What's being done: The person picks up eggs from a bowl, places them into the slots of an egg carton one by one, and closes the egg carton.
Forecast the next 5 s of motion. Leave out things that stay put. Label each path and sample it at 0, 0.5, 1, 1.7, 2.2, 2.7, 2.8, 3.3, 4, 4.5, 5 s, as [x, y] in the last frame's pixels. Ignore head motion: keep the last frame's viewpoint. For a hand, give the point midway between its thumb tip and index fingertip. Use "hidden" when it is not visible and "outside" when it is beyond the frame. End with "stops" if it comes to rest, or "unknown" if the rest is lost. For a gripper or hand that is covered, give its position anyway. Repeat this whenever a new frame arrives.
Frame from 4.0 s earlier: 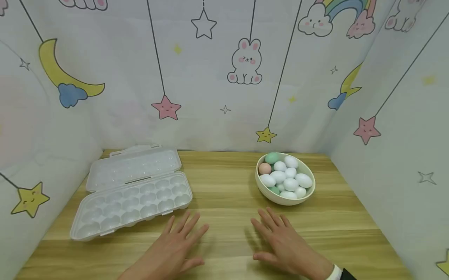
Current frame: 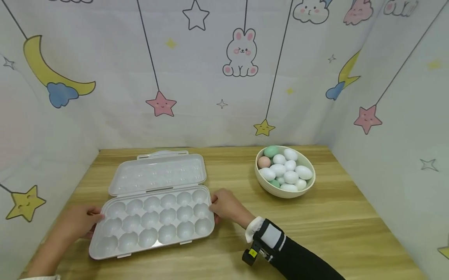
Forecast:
clear plastic egg carton: [154, 208] [173, 217] [193, 221] [210, 225] stops
left hand: [102, 216] [121, 223] [140, 223] [156, 226] [157, 230] [156, 235] stops
right hand: [208, 207] [225, 219] [243, 224] [260, 235] [261, 236] [261, 236] [261, 236] [273, 217] [289, 178] [271, 167] [264, 170]

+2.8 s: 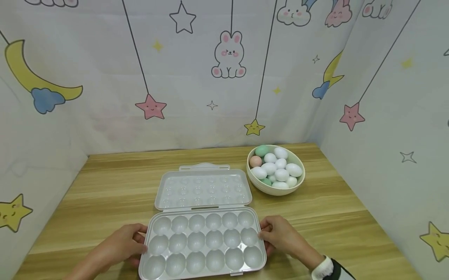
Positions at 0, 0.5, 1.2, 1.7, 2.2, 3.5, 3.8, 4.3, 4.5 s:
right hand: [253, 234] [264, 214] [278, 175] [261, 165] [255, 169] [252, 172] [252, 170] [255, 167] [256, 168]

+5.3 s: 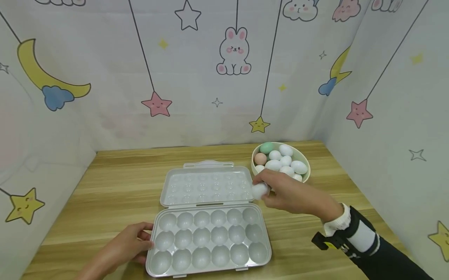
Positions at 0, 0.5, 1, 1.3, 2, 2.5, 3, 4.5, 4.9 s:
white egg: [260, 190] [252, 209] [249, 215] stops
right hand: [256, 190] [247, 206] [245, 213] [245, 213] [243, 213] [252, 199] [273, 176] [276, 174] [276, 173]

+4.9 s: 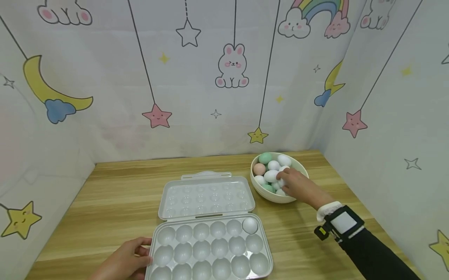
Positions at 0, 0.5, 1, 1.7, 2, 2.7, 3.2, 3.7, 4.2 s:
white egg: [283, 182] [286, 174] [283, 168] [275, 195] [271, 213] [262, 234] [255, 242] stops
right hand: [275, 182] [276, 174] [276, 167] [270, 195] [266, 213] [255, 235] [249, 242] [248, 241] [252, 235]

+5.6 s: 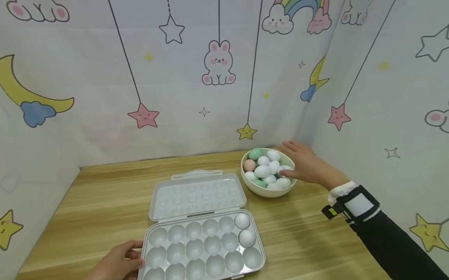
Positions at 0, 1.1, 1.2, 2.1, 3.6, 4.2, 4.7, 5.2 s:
white egg: [286, 170] [282, 170] [282, 170] [278, 161] [255, 240] [255, 254] stops
right hand: [273, 160] [272, 170] [273, 169] [269, 163] [250, 239] [248, 254] [248, 256] [247, 257]

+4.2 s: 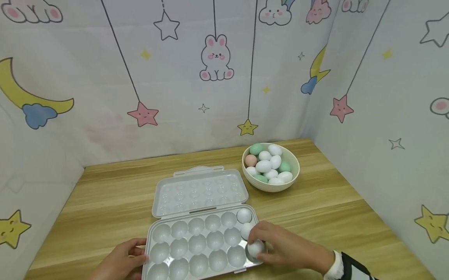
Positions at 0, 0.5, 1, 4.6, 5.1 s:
right hand: [249, 249] [249, 251] [249, 253] [254, 166] [254, 164]

